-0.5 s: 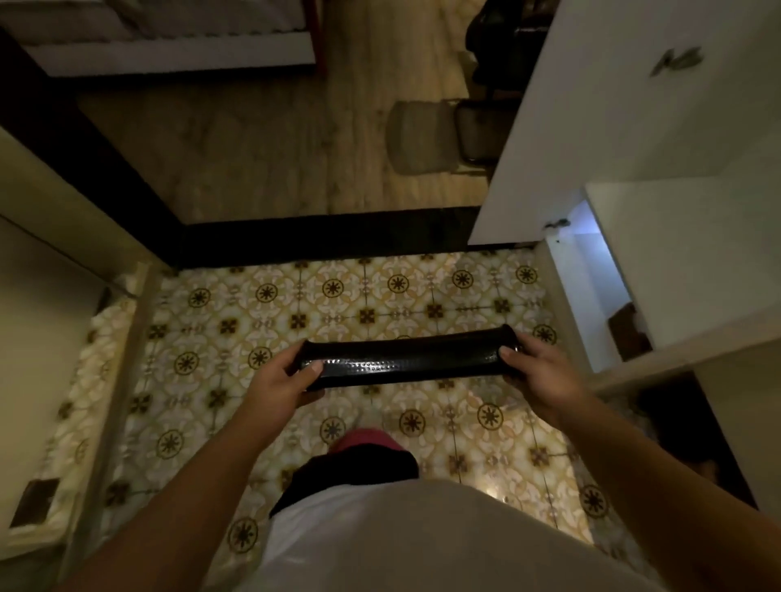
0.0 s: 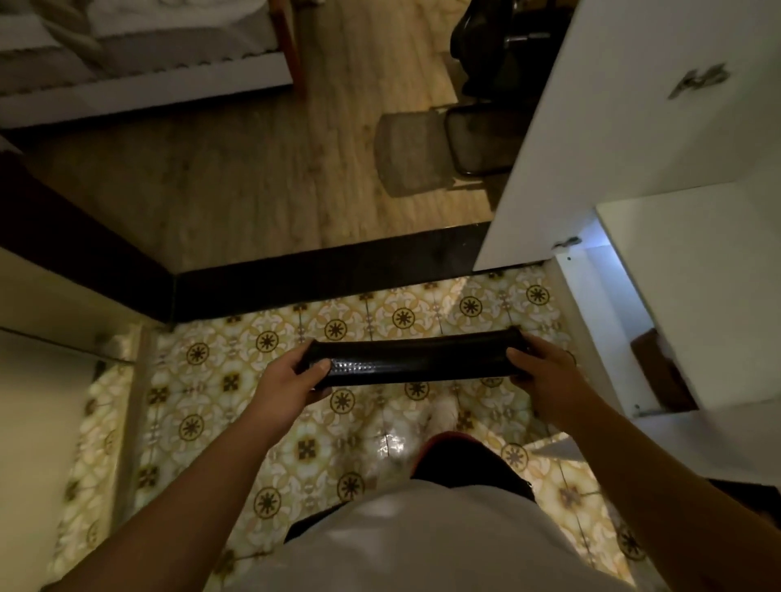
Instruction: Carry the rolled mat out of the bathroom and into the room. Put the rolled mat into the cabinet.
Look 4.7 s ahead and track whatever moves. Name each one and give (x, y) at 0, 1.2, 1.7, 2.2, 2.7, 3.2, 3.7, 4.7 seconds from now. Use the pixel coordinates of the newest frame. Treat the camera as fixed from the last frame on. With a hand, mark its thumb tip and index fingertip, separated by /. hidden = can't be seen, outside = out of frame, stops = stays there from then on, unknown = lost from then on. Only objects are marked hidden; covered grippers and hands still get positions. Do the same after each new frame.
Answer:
black rolled mat: (415, 359) (594, 197) (626, 195) (655, 207) (672, 236) (622, 281) (593, 301) (594, 286)
left hand: (325, 363)/(321, 342) (548, 146)/(561, 136) (597, 143)/(620, 131) (622, 153)/(651, 138) (632, 184)/(662, 166) (603, 234)/(605, 234) (579, 268)/(579, 267) (568, 268)/(573, 253)
right hand: (506, 352)/(503, 335) (657, 254)/(662, 244) (662, 260)/(677, 255) (699, 272)/(706, 273) (717, 302)/(728, 297) (654, 328)/(660, 338) (617, 328)/(620, 335) (610, 304)/(606, 312)

